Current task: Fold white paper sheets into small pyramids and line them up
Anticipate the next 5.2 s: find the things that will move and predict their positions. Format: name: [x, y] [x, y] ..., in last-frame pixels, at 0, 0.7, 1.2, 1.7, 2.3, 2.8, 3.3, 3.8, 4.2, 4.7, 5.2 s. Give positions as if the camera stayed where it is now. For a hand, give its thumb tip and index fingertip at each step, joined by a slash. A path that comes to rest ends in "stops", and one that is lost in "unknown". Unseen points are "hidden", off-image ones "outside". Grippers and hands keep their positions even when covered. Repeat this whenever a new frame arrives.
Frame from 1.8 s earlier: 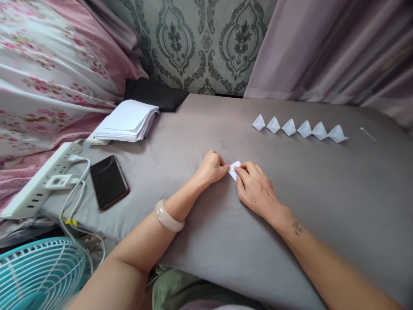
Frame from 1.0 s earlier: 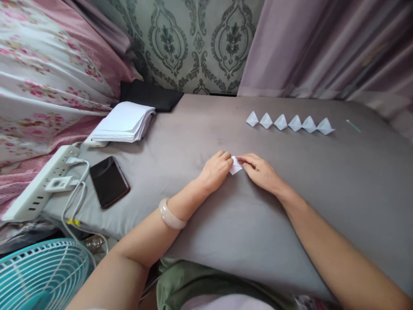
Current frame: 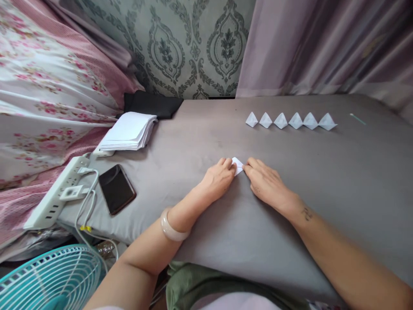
small folded white paper: [237, 166] [235, 166] [231, 164] [232, 167] [237, 155] [235, 155] [238, 160] [235, 161] stops
left hand: [230, 175]/[234, 171] [227, 174]/[232, 176] [224, 162]/[223, 165] [228, 165]/[225, 165] [238, 159]/[233, 153] [238, 159]/[235, 159] [235, 162]/[232, 163] [232, 166]/[232, 167] [228, 162]/[227, 165] stops
right hand: [255, 176]/[244, 178] [242, 173]/[232, 165] [233, 170]/[231, 169] [236, 164]/[232, 158] [239, 159]/[239, 157] [237, 163]/[238, 156] [245, 161]/[241, 164] [241, 167]/[238, 168] [242, 161]/[243, 165] [241, 160]/[245, 165] [240, 160]/[247, 166]

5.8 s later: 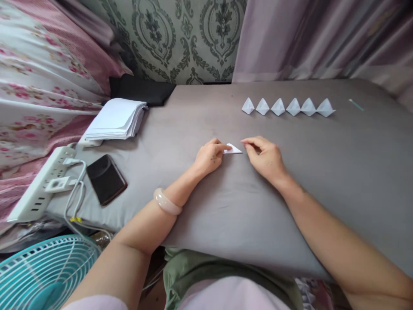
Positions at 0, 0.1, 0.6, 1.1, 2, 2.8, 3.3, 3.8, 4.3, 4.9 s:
small folded white paper: [232, 149] [230, 149] [228, 148] [225, 148] [232, 148] [233, 149] [231, 148] [238, 140] [243, 148] [235, 133]
left hand: [221, 152]/[232, 150] [221, 152]/[232, 149] [219, 150]/[223, 144] [213, 144]/[218, 144] [231, 150]/[232, 153] [227, 147]/[230, 145] [231, 148]/[228, 145] [234, 137]/[229, 132] [243, 144]/[238, 147] [234, 137]/[230, 136]
right hand: [247, 144]/[240, 143] [241, 152]/[229, 150] [228, 160]/[223, 151] [221, 162]/[219, 152] [236, 162]/[233, 151] [234, 156]/[231, 157] [237, 149]/[234, 147] [238, 136]/[235, 138] [244, 134]/[240, 138] [245, 138]/[237, 131]

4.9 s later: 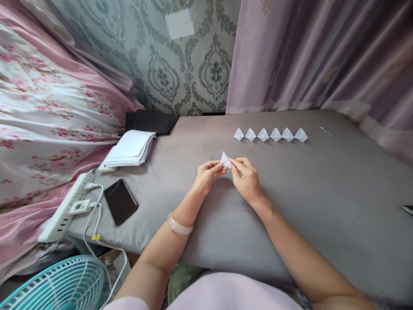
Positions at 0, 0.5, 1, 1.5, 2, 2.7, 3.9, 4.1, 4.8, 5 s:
small folded white paper: [226, 161] [227, 162] [229, 171] [231, 177] [227, 162] [227, 170] [230, 176] stops
left hand: [225, 164]/[222, 163] [226, 164]/[224, 165] [229, 166]/[229, 174] [232, 176]/[229, 179] [229, 169]/[222, 165] [230, 170]/[227, 164] [233, 179]/[225, 184] [233, 178]/[226, 184] [225, 176]/[227, 173] [224, 177]/[228, 178]
right hand: [233, 165]/[227, 159] [230, 166]/[229, 164] [232, 171]/[232, 178] [233, 175]/[232, 182] [230, 167]/[230, 166] [228, 168]/[226, 169] [230, 170]/[229, 174] [230, 171]/[229, 175] [229, 173]/[228, 172] [233, 176]/[229, 177]

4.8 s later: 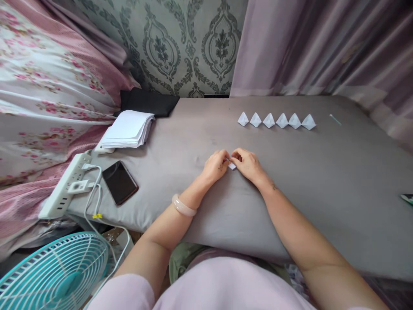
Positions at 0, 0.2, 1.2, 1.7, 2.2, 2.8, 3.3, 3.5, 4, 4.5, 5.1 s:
right hand: [232, 159]/[231, 157] [237, 162]/[232, 162] [237, 165]/[234, 166] [237, 164]/[233, 166] [236, 162]/[236, 165] [238, 162]/[236, 164] [238, 162]/[237, 165] [238, 161]/[238, 165] [237, 162]/[238, 162] [248, 171]/[235, 164] [249, 172]/[235, 163]

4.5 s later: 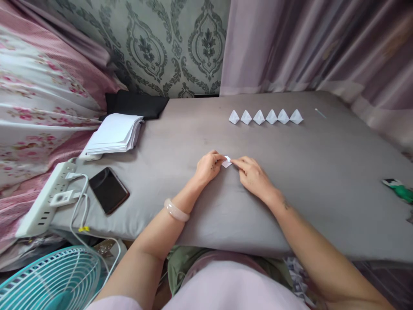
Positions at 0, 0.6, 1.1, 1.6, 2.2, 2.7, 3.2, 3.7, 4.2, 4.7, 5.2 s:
small folded white paper: [227, 162] [226, 161] [225, 161] [225, 161] [225, 161] [224, 159] [226, 150] [223, 154] [225, 158] stops
left hand: [222, 160]/[227, 160] [221, 159]/[227, 160] [218, 160]/[219, 161] [220, 160]/[220, 162] [220, 161]/[220, 162] [222, 165]/[227, 154] [227, 157]/[223, 153] [222, 155]/[223, 151] [221, 161]/[222, 164] stops
right hand: [241, 167]/[228, 161] [242, 168]/[228, 161] [241, 165]/[227, 163] [237, 162]/[228, 162] [229, 159]/[229, 158] [227, 162]/[223, 157] [227, 155]/[228, 151] [230, 156]/[225, 157] [225, 163]/[223, 163] [229, 164]/[226, 166] [227, 165]/[227, 163]

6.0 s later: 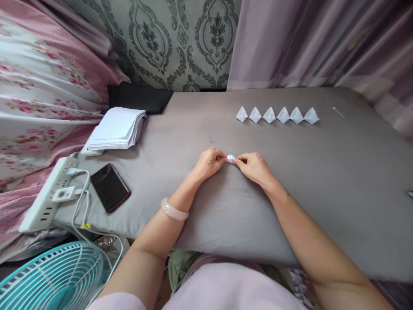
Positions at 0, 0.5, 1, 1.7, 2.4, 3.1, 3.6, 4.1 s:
right hand: [234, 160]/[233, 164] [232, 160]/[238, 166] [231, 161]/[239, 164] [233, 162]/[234, 163] [234, 157]/[238, 155] [234, 159]/[234, 163] [229, 165]/[227, 157] [232, 159]/[228, 160]

